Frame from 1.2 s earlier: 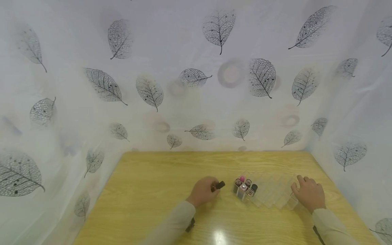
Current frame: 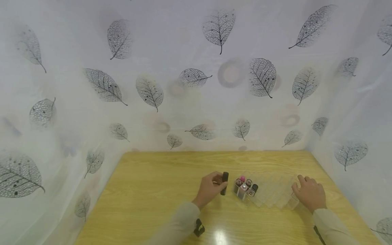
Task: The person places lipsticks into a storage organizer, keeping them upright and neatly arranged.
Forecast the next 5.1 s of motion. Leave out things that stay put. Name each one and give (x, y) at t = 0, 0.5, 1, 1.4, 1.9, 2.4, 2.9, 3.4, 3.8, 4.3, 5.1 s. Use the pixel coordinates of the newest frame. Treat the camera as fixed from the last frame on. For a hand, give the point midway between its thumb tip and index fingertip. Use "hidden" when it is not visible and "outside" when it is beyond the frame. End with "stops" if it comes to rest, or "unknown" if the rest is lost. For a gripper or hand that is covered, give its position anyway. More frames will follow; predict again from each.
slim black lipstick: (224, 183) (238, 181) (250, 178) (257, 180) (262, 183) (263, 184) (266, 186) (266, 187) (266, 189) (266, 191) (264, 194)
left hand: (227, 181) (242, 179) (254, 178) (261, 181) (266, 184) (268, 185) (270, 186) (270, 188) (269, 190) (268, 191) (265, 194)

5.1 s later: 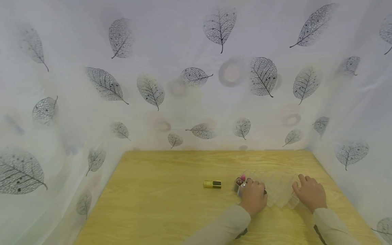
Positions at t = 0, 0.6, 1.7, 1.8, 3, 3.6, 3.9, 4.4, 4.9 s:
left hand: (265, 193) (265, 189) (241, 185) (236, 186) (212, 185) (211, 186) (212, 184) (212, 185) (216, 184)

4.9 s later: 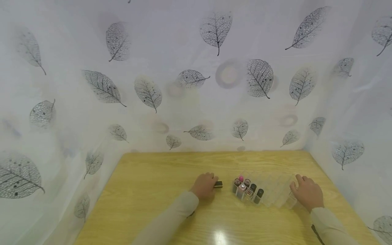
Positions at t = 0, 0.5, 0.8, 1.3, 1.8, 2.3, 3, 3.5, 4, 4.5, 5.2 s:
gold and black square lipstick: (215, 184) (220, 183) (225, 183) (237, 176) (249, 173) (247, 169) (253, 170) (254, 173) (253, 175) (253, 176) (254, 179)
left hand: (214, 185) (220, 184) (226, 183) (238, 177) (250, 174) (249, 168) (255, 170) (255, 171) (254, 173) (254, 174) (251, 180)

